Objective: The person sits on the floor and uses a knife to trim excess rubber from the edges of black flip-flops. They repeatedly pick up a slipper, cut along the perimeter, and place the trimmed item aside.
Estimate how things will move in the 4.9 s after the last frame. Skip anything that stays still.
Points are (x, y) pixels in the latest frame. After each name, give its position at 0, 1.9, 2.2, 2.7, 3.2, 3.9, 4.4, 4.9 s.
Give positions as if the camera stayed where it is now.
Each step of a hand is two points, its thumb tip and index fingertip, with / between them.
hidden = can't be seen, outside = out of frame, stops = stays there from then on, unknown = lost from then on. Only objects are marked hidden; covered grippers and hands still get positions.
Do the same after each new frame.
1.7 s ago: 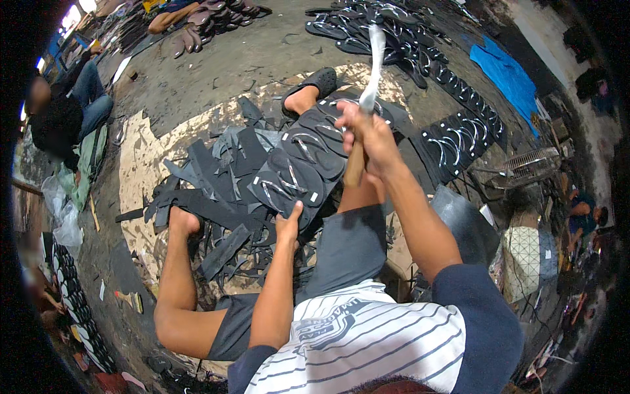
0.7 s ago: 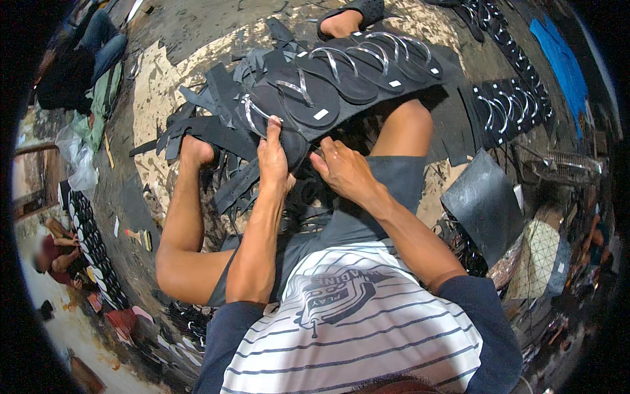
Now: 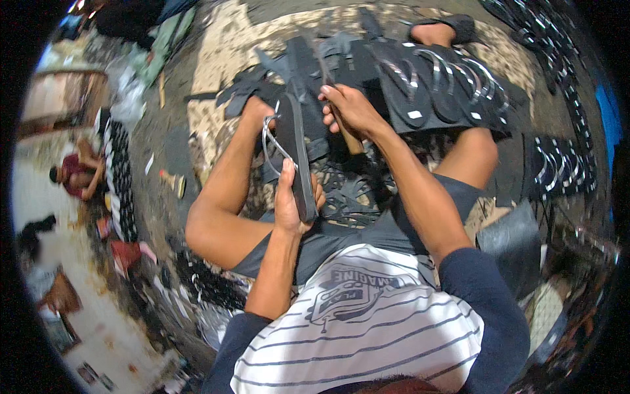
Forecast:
long knife with wooden handle: (332, 101) hidden (302, 151) (306, 179) (248, 185) (218, 112) (262, 139) (264, 207)
black flip-flop with silver strap: (293, 158) (303, 218) (226, 170) (239, 195) (253, 201) (270, 205) (280, 236) (279, 257)
left hand: (290, 164)/(316, 176) (237, 246)/(271, 207) (243, 180)/(256, 153) (249, 205)/(261, 187) (262, 212)/(271, 195) (288, 223)/(286, 210) (253, 198)/(271, 188) (270, 226)/(283, 218)
right hand: (329, 87)/(327, 100) (351, 154)/(316, 124) (322, 180)/(310, 152) (347, 201)/(331, 180) (298, 195)/(280, 177) (220, 123)/(218, 110) (292, 208)/(292, 184) (324, 202)/(300, 189)

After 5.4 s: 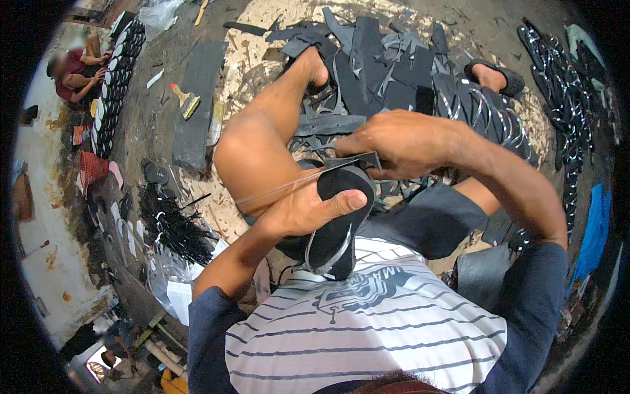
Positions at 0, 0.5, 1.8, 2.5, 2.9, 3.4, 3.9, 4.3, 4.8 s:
long knife with wooden handle: (300, 179) (352, 116) (478, 179) (426, 171) (417, 135) (391, 65) (338, 160) (295, 179) (457, 61)
rubber sheet of black flip-flops: (482, 116) (482, 116) (484, 133) (476, 131) (469, 128) (484, 127) stops
black flip-flop with silver strap: (337, 222) (307, 123) hidden hidden hidden hidden hidden hidden hidden
black flip-flop with silver strap: (450, 98) (450, 98) (441, 115) (428, 119) (423, 114) (376, 159) (318, 212) (327, 218) (350, 149)
black flip-flop with silver strap: (474, 108) (474, 108) (479, 122) (469, 121) (442, 115) (432, 127) stops
black flip-flop with silver strap: (494, 117) (494, 117) (499, 135) (492, 136) (469, 126) (459, 127) stops
left hand: (360, 198)/(355, 197) (323, 117)/(336, 111) (449, 102)/(434, 100) (429, 107)/(420, 106) (417, 105)/(410, 105) (312, 113)/(341, 123) (323, 160)/(325, 155) (353, 193)/(355, 184) (220, 164)/(311, 132)
right hand: (378, 172)/(348, 155) (374, 163)/(378, 131) (464, 206)/(464, 200) (428, 171)/(431, 171) (418, 108)/(424, 106) (377, 120)/(375, 107) (378, 187)/(370, 165) (378, 179)/(362, 158) (424, 136)/(413, 99)

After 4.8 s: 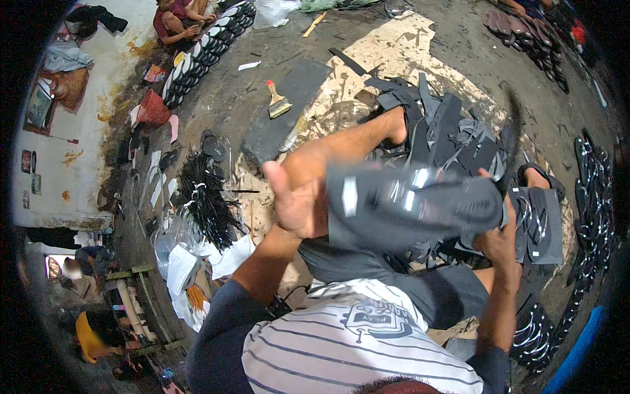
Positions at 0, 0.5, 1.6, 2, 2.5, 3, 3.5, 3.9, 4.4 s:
long knife with wooden handle: (510, 158) (410, 196) (374, 124) (433, 136) (390, 242) (365, 198) (476, 173) (425, 227) (407, 190)
black flip-flop with silver strap: (413, 205) (372, 170) (366, 167) (388, 198) (369, 245) (375, 250) (364, 170) (382, 165) (373, 196)
left hand: (314, 177)/(385, 181) (380, 169)/(385, 162) (381, 183)/(379, 169) (371, 179)/(374, 168) (370, 196)/(370, 189) (390, 226)/(391, 215) (406, 201)/(416, 191) (388, 168)/(409, 171) (381, 208)/(400, 204)
right hand: (467, 214)/(467, 181) (416, 236)/(422, 218) (384, 143)/(388, 129) (410, 178)/(414, 172) (399, 259)/(401, 243) (401, 208)/(398, 190) (453, 190)/(451, 183) (427, 249)/(435, 235) (425, 229)/(425, 203)

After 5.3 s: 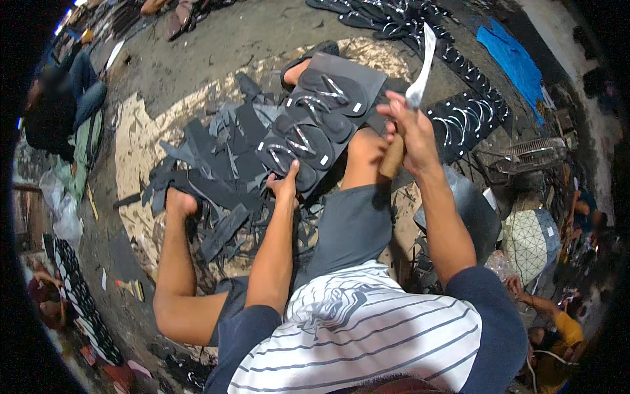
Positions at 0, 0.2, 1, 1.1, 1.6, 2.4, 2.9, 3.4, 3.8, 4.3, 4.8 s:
long knife with wooden handle: (414, 97) (385, 137) (289, 199) (279, 196) (254, 184) (209, 162) (241, 238) (219, 280) (197, 304) (216, 267) (235, 233)
rubber sheet of black flip-flops: (320, 123) (316, 120) (276, 157) (273, 154) (284, 145) (281, 138) stops
black flip-flop with silver strap: (285, 164) (281, 161) (244, 202) (244, 200) (237, 197) (204, 222) (213, 310) (220, 317) (213, 324) (228, 308) (178, 276)
black flip-flop with silver strap: (304, 142) (302, 139) (266, 167) (263, 168) (266, 169) (258, 169) stops
left hand: (297, 162)/(281, 172) (299, 160)/(290, 177) (247, 192)/(264, 193) (246, 194)/(263, 194) (241, 194)/(261, 197) (243, 241)/(234, 224) (179, 280)/(190, 267) (204, 297)/(206, 287) (213, 301)/(221, 290) (200, 323)/(227, 288) (183, 273)/(192, 254)
right hand: (392, 105)/(388, 97) (368, 157)/(370, 145) (307, 215)/(315, 207) (295, 210)/(304, 201) (262, 190)/(259, 178) (214, 182)/(215, 188) (247, 263)/(235, 237) (260, 267)/(237, 259) (237, 274)/(216, 273) (242, 236)/(212, 231) (273, 247)/(254, 231)

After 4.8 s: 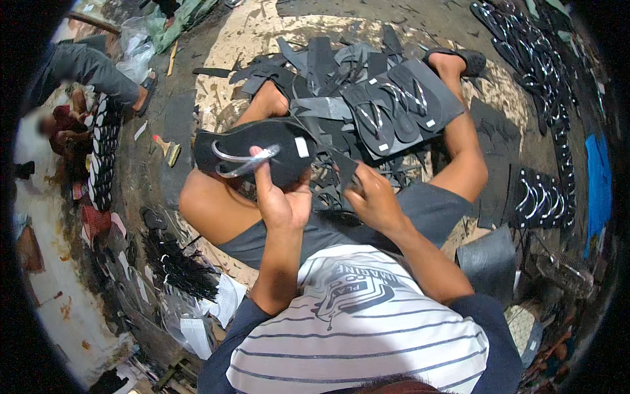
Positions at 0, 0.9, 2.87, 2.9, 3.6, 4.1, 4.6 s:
long knife with wooden handle: (325, 155) (295, 177) (245, 224) (245, 225) (315, 164) (324, 127) (507, 109)
black flip-flop with silver strap: (256, 155) (266, 184) (284, 243) (285, 244) (249, 156) (280, 131) hidden
left hand: (253, 157)/(273, 145) (271, 196)/(289, 185) (293, 233)/(302, 223) (295, 233)/(305, 223) (264, 154)/(268, 143) (297, 144)/(301, 139) (356, 128)/(352, 130)
right hand: (351, 191)/(345, 164) (343, 194)/(332, 177) (324, 201)/(302, 188) (323, 201)/(301, 188) (339, 187)/(331, 162) (323, 154)/(328, 160) (485, 117)/(482, 107)

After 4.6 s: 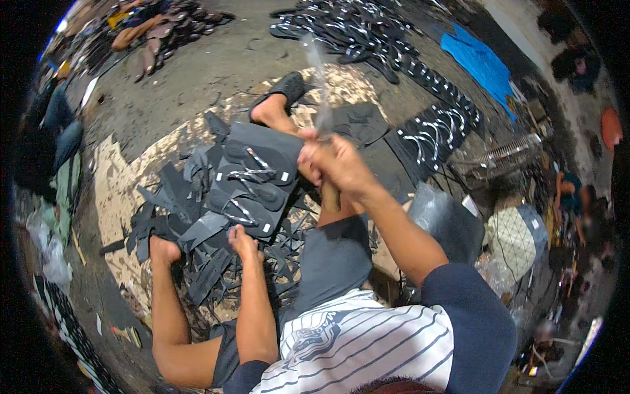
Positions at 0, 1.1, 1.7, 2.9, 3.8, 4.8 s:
long knife with wooden handle: (325, 118) (267, 238) hidden (203, 334) (218, 287) (213, 304)
rubber sheet of black flip-flops: (256, 180) (253, 203) (259, 191) (241, 214) stops
black flip-flop with silver strap: (241, 212) (238, 244) (240, 263) (231, 359) (253, 328) (170, 321)
left hand: (238, 223)/(238, 223) (227, 236)/(238, 236) (226, 262)/(236, 260) (218, 344)/(217, 327) (229, 341)/(234, 311) (187, 326)/(188, 310)
right hand: (307, 149)/(304, 137) (267, 238)/(263, 226) (216, 231)/(217, 227) (245, 305)/(219, 303) (253, 268)/(212, 276) (238, 299)/(218, 294)

